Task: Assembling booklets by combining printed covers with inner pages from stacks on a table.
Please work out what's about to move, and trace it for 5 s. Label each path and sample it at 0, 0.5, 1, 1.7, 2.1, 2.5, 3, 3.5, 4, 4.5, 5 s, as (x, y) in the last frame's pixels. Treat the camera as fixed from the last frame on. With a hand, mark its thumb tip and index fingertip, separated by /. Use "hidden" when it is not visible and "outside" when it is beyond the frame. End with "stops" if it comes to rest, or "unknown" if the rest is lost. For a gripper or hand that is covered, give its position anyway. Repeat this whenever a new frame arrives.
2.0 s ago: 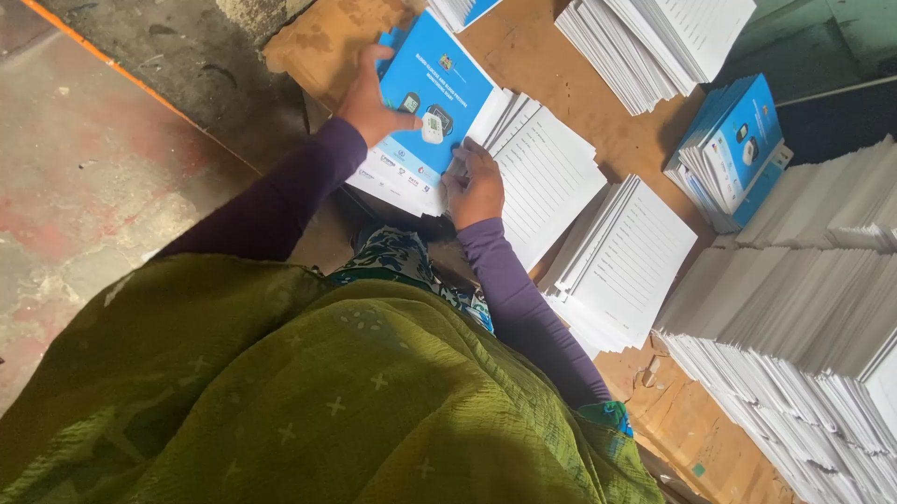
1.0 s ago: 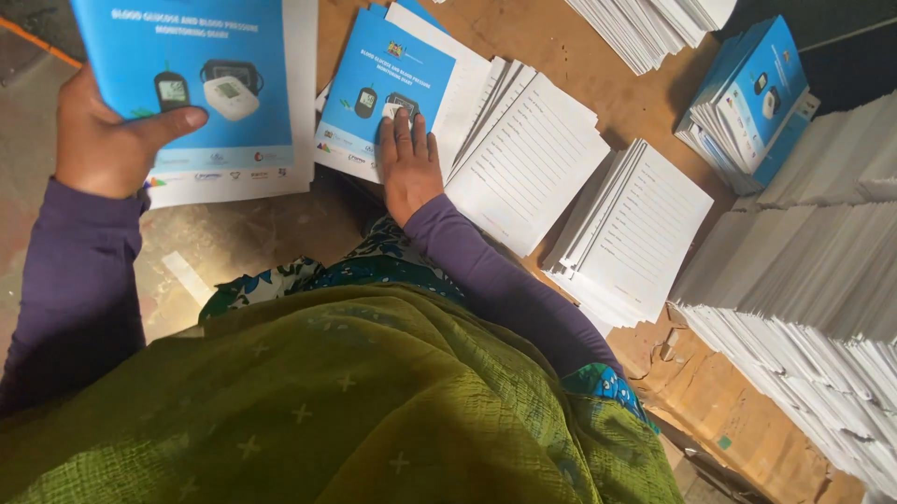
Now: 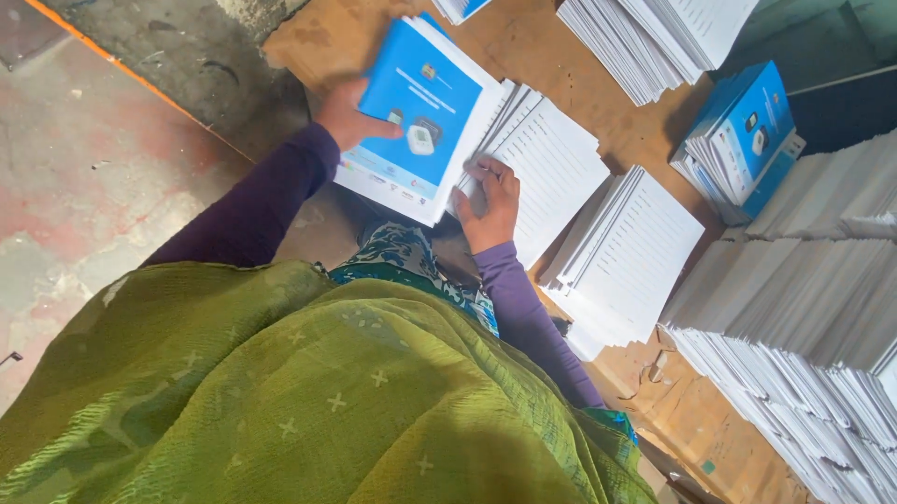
stack of blue booklets: (418, 118) (222, 108) (350, 100) (410, 114) (421, 119) (421, 113) (422, 107) (420, 113) (418, 105) (420, 110) (422, 114)
blue booklet: (408, 104) (413, 103) (486, 75) hidden hidden hidden hidden hidden hidden hidden hidden
left hand: (402, 133)/(397, 102) (206, 139)/(204, 63) (324, 107)/(306, 27) (366, 176)/(379, 103) (363, 167)/(375, 119) (362, 151)/(376, 136) (362, 156)/(381, 131) (386, 155)/(383, 98) (384, 172)/(384, 104) (420, 196)/(417, 118) (417, 193)/(422, 131)
right hand: (457, 190)/(466, 168) (393, 158)/(399, 127) (473, 137)/(495, 97) (442, 178)/(448, 150) (513, 208)/(517, 193) (487, 227)/(515, 199) (451, 136)/(453, 127) (447, 149)/(448, 138) (466, 133)/(455, 131) (473, 127)/(451, 129) (456, 133)/(481, 109)

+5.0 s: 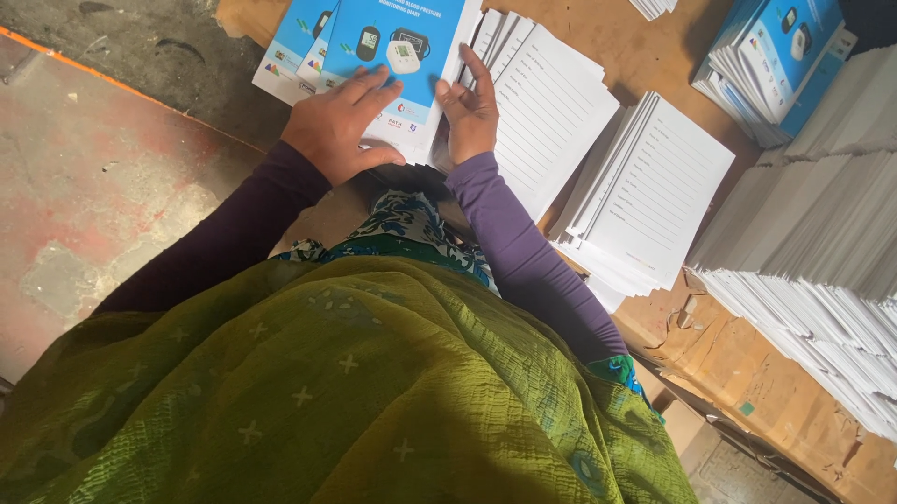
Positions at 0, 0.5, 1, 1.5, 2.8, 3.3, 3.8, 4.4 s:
stack of blue booklets: (395, 67) (394, 70) (391, 73) (389, 67) (396, 80) (340, 54) (366, 63) (390, 72)
left hand: (403, 159)/(397, 87) (378, 159)/(372, 83) (376, 136)/(372, 77) (339, 55)/(355, 72) (320, 61)/(305, 16) (287, 41)/(275, 10) unknown
right hand: (437, 84)/(463, 51) (434, 101)/(470, 47) (432, 89)/(453, 39) (454, 78)/(459, 57) (441, 109)/(464, 101) (433, 101)/(453, 74) (454, 124)/(441, 98) (439, 97)/(453, 69)

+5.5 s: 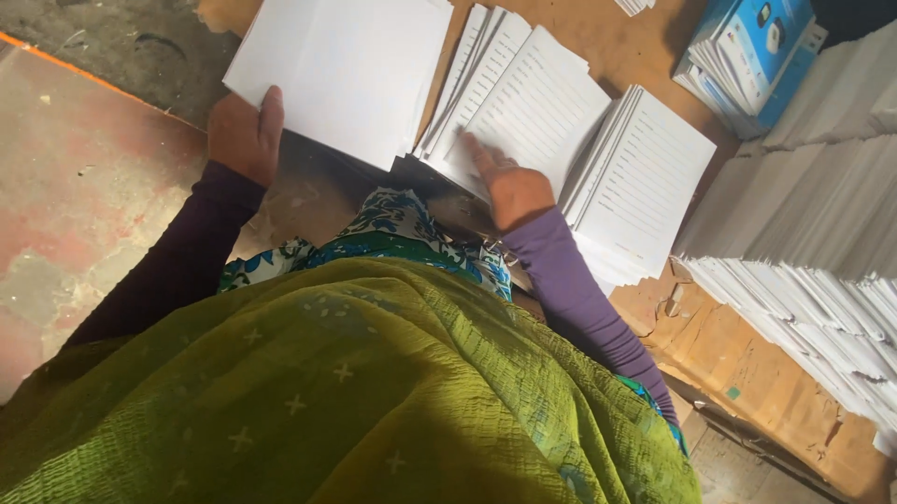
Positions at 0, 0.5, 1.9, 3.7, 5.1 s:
stack of blue booklets: (357, 73) (337, 50) (352, 58) (380, 72) (359, 73)
folded white inner pages: (533, 112) (359, 54) hidden hidden hidden
left hand: (274, 91)/(268, 129) (258, 87)/(266, 121) (232, 53)/(229, 91) (132, 48)/(141, 69) (277, 83)/(280, 87)
right hand: (511, 203)/(458, 134) (347, 143)/(336, 130) (385, 81)/(415, 63) (420, 167)/(436, 93) (499, 126)/(465, 117)

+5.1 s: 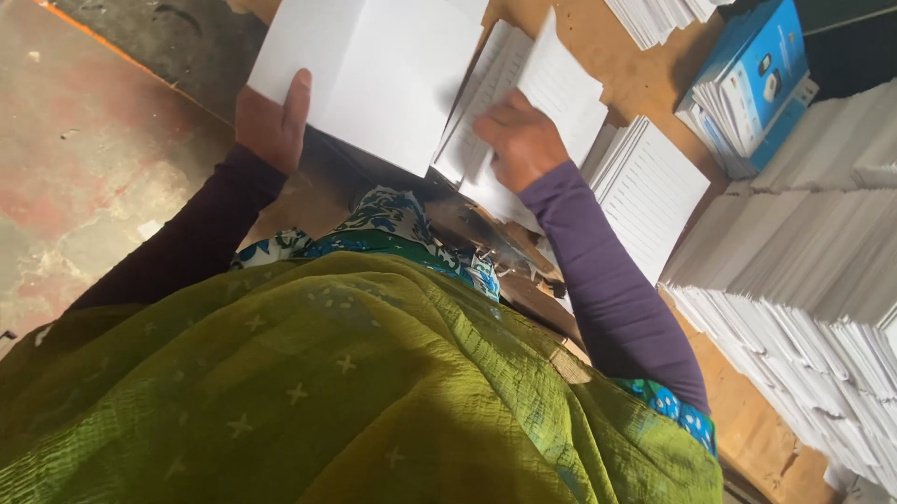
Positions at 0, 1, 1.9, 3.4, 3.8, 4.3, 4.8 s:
stack of blue booklets: (385, 77) (357, 61) (388, 78) (403, 78) (388, 54) (392, 48) (358, 51)
left hand: (307, 76)/(307, 80) (383, 161)/(366, 59) (195, 13)/outside (378, 106)/(366, 89) (370, 34)/outside (375, 34)/outside (330, 70)/(314, 19)
right hand: (515, 147)/(484, 134) (395, 73)/(392, 82) (421, 62)/(436, 74) (472, 97)/(488, 78) (414, 130)/(451, 80) (413, 133)/(447, 81) (438, 124)/(438, 127)

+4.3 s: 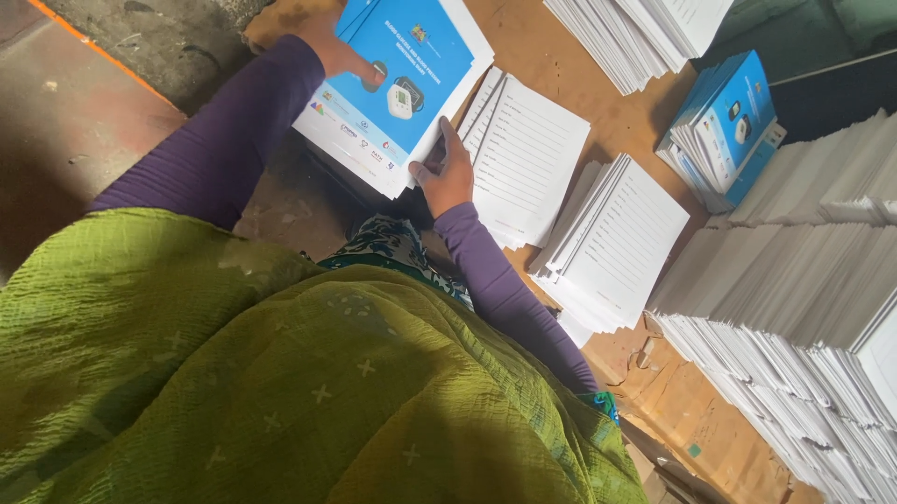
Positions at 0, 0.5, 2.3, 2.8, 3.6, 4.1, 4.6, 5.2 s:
stack of blue booklets: (397, 90) (366, 90) (419, 15) (417, 43) (417, 53) (444, 195) (566, 200) (611, 316)
left hand: (383, 77)/(344, 8) (341, 106)/(330, 62) (443, 17)/(477, 33) (403, 76)/outside (423, 90)/(379, 28) (460, 224)/(457, 208) (494, 258)/(502, 166) (537, 255)/(571, 263)
right hand: (413, 164)/(446, 119) (437, 156)/(436, 158) (432, 86)/(480, 56) (420, 99)/(472, 68) (414, 95)/(465, 59) (509, 182)/(465, 171) (544, 246)/(602, 212) (638, 308)/(647, 273)

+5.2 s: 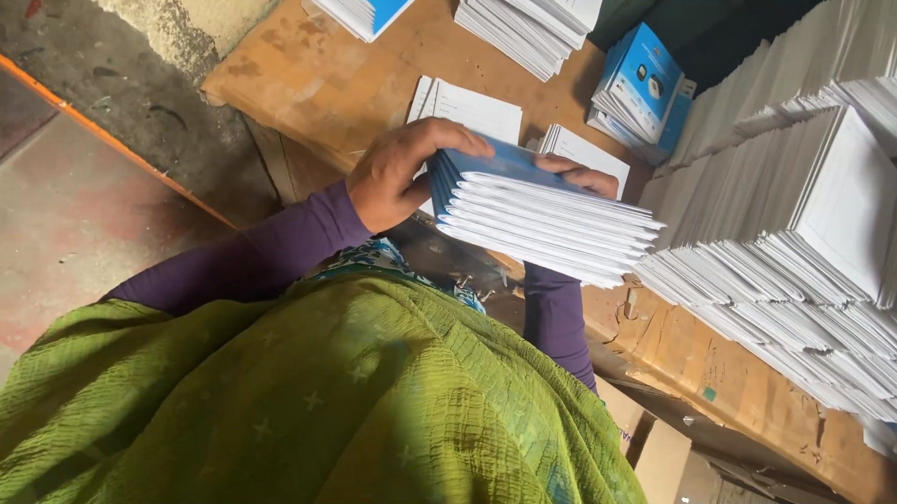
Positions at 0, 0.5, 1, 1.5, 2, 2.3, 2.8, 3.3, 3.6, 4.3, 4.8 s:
stack of blue booklets: (540, 210) (542, 216) (536, 213) (533, 205) (437, 135) (371, 111) (356, 3) outside outside hidden hidden
small orange piece: (443, 154) (443, 154) (443, 154) (443, 154) (443, 154) (443, 154) (443, 154) (443, 154) (443, 154) (445, 159) (448, 183)
left hand: (457, 165)/(477, 149) (466, 173)/(481, 159) (463, 177)/(479, 158) (459, 163)/(472, 143) (414, 138)/(393, 94) (363, 102)/(341, 86) outside outside (268, 119)/(255, 93) (410, 179)/(414, 161) (438, 173)/(442, 160)
right hand: (566, 206)/(569, 178) (579, 209)/(576, 179) (574, 208)/(569, 178) (573, 203)/(561, 175) (434, 167)/(492, 138) (413, 128)/(447, 100) (390, 53)/(393, 40) outside outside (445, 169)/(446, 149) (451, 181)/(447, 170)

